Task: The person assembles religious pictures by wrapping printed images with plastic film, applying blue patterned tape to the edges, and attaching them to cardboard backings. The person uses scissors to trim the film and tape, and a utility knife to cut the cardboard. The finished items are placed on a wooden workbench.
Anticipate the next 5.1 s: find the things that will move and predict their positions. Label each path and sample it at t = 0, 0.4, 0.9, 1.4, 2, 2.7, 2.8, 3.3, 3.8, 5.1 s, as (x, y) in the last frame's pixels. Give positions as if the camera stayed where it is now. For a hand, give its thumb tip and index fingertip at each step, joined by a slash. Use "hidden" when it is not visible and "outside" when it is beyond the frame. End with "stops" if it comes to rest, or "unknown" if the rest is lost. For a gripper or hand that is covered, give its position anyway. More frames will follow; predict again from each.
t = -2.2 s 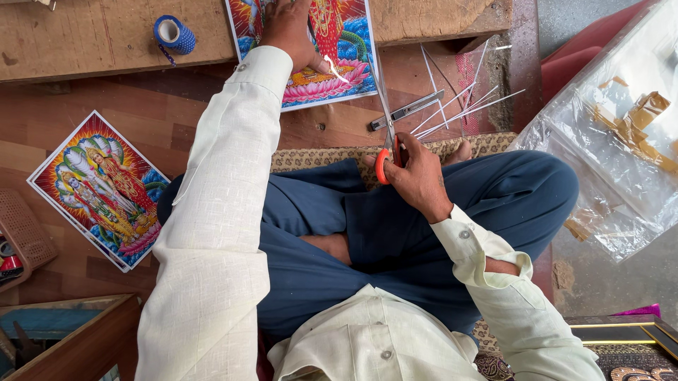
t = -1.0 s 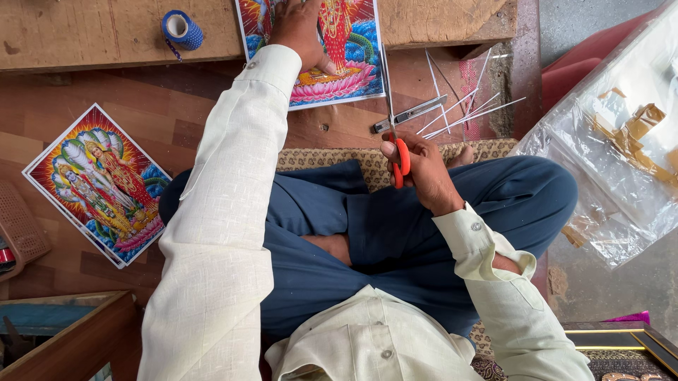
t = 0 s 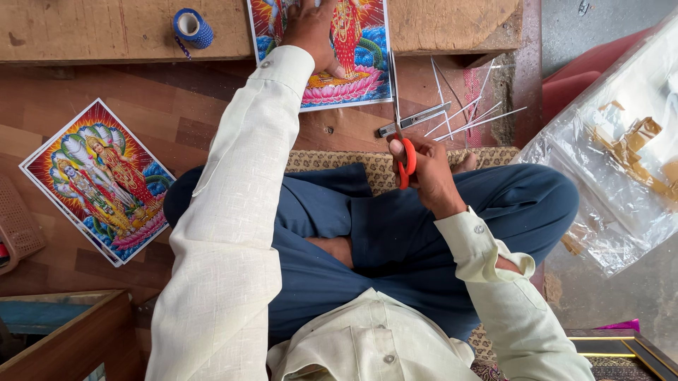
colourful deity picture on backing board: (321, 24) (327, 21) (328, 19) (332, 21) (334, 21) stops
orange-handled scissors: (399, 127) (401, 113) (404, 102) (407, 97) (407, 89) (406, 80) (405, 75) (404, 76) (404, 59) (401, 41)
left hand: (341, 72)/outside (346, 72)/outside (350, 72)/outside (340, 39)/outside stops
right hand: (393, 141)/(389, 147) (395, 128)/(393, 139) (396, 115)/(397, 130) (399, 112)/(398, 120) (399, 103)/(400, 113) (398, 95)/(402, 110) (398, 89)/(403, 106) (394, 92)/(397, 103) (393, 73)/(404, 90) (392, 54)/(397, 71)

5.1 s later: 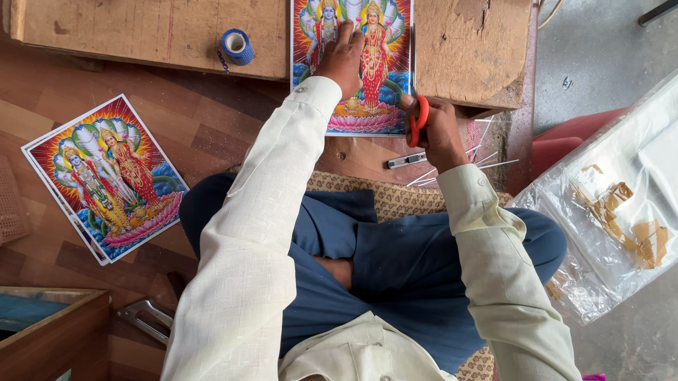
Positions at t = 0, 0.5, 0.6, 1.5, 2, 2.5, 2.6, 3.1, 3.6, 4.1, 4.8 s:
orange-handled scissors: (414, 87) (414, 78) (414, 78) (415, 50) (414, 50) (416, 42) (415, 41) (427, 92) (449, 127) (449, 169) (428, 148)
left hand: (357, 78)/(361, 26) (356, 78)/(362, 28) (356, 77)/(362, 27) (357, 79)/(363, 30) (359, 81)/(364, 30) (357, 78)/(364, 30) (356, 77)/(364, 30) (357, 77)/(361, 25) (356, 77)/(359, 22) (354, 76)/(359, 24) (300, 123)/(271, 69)
right hand: (405, 96)/(407, 112) (405, 90)/(411, 106) (405, 89)/(412, 105) (413, 59)/(409, 76) (414, 57)/(412, 74) (413, 48)/(414, 64) (415, 48)/(414, 65) (427, 91)/(421, 105) (439, 125)/(433, 135) (443, 156)/(433, 163) (429, 135)/(442, 128)

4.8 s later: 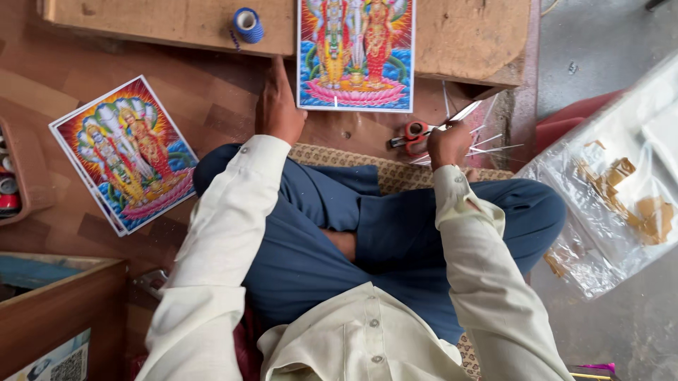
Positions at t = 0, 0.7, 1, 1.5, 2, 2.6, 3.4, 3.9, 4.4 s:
colourful deity picture on backing board: (356, 40) (376, 32) stops
roll of blue dotted tape: (248, 25) (248, 25) (248, 25) (248, 25) (268, 24) (372, 145) (371, 149) (366, 145) (288, 122)
left hand: (308, 109)/(281, 55) (335, 110)/(326, 78) (331, 114)/(324, 89) (314, 78)/(283, 50) (276, 42)/(268, 35) (360, 158)/(365, 144) (366, 165)/(366, 150) (375, 161)/(360, 151) (316, 134)/(289, 140)
right hand: (435, 122)/(447, 116) (423, 112)/(431, 95) (422, 114)/(429, 96) (425, 112)/(449, 83) (372, 171)/(377, 160) (376, 161)/(377, 135) (388, 151)/(386, 148) (381, 143)/(387, 147) (432, 124)/(433, 131)

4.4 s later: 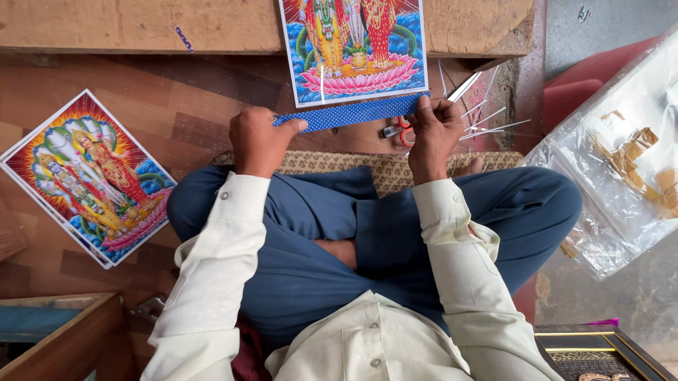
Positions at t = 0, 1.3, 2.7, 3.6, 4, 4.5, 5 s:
roll of blue dotted tape: (265, 124) (272, 123) (282, 121) (290, 127) (292, 123) stops
left hand: (299, 124)/(271, 135) (296, 117)/(288, 118) (304, 113)/(300, 113) (314, 108)/(313, 109) (317, 106)/(315, 107) (311, 103)/(309, 102) (313, 101)/(313, 99)
right hand: (426, 97)/(428, 105) (429, 97)/(429, 105) (435, 93)/(438, 88) (356, 97)/(364, 97) (390, 85)/(417, 80) (425, 75)/(434, 56) (430, 82)/(429, 53)

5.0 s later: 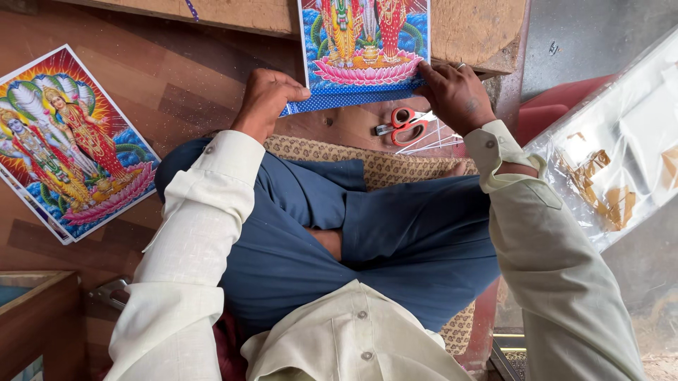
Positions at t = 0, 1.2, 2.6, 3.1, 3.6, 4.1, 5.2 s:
colourful deity picture on backing board: (364, 23) (364, 23) (364, 23) (364, 23) (370, 21) (371, 25) (420, 38)
orange-handled scissors: (422, 121) (431, 124) (324, 150) (352, 166) (358, 172) stops
roll of blue dotted tape: (282, 108) (295, 104) (294, 106) outside stops
left hand: (305, 93)/(305, 92) (318, 87)/(316, 89) (313, 82)/(317, 84) (260, 1)/outside (357, 99)/(346, 52) (321, 98)/(320, 56) (357, 52)/(363, 56)
right hand: (419, 90)/(420, 63) (443, 100)/(435, 108) (325, 172)/(324, 156) (374, 191)/(365, 164) (393, 95)/(416, 68) (391, 94)/(410, 65) (473, 50)/(490, 29)

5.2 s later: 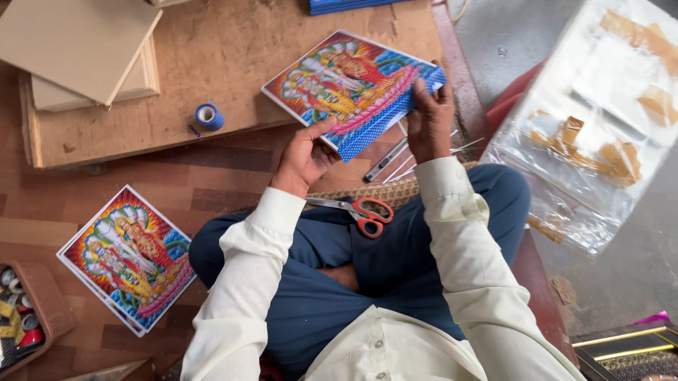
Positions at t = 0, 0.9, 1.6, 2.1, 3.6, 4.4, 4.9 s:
colourful deity picture on backing board: (353, 92) (304, 100) (324, 122) (336, 135) (333, 143) (331, 141) (320, 123)
left hand: (329, 118)/(336, 119) (387, 182)/(393, 157) (270, 107)/(271, 106) (284, 130)/(284, 122) (284, 139)/(276, 135) (276, 130)/(274, 122) (253, 99)/(252, 95)
right hand: (417, 82)/(428, 62) (401, 112)/(391, 109) (370, 105)/(369, 96) (395, 94)/(392, 104) (389, 115)/(389, 108) (302, 127)/(294, 117) (408, 107)/(404, 101)

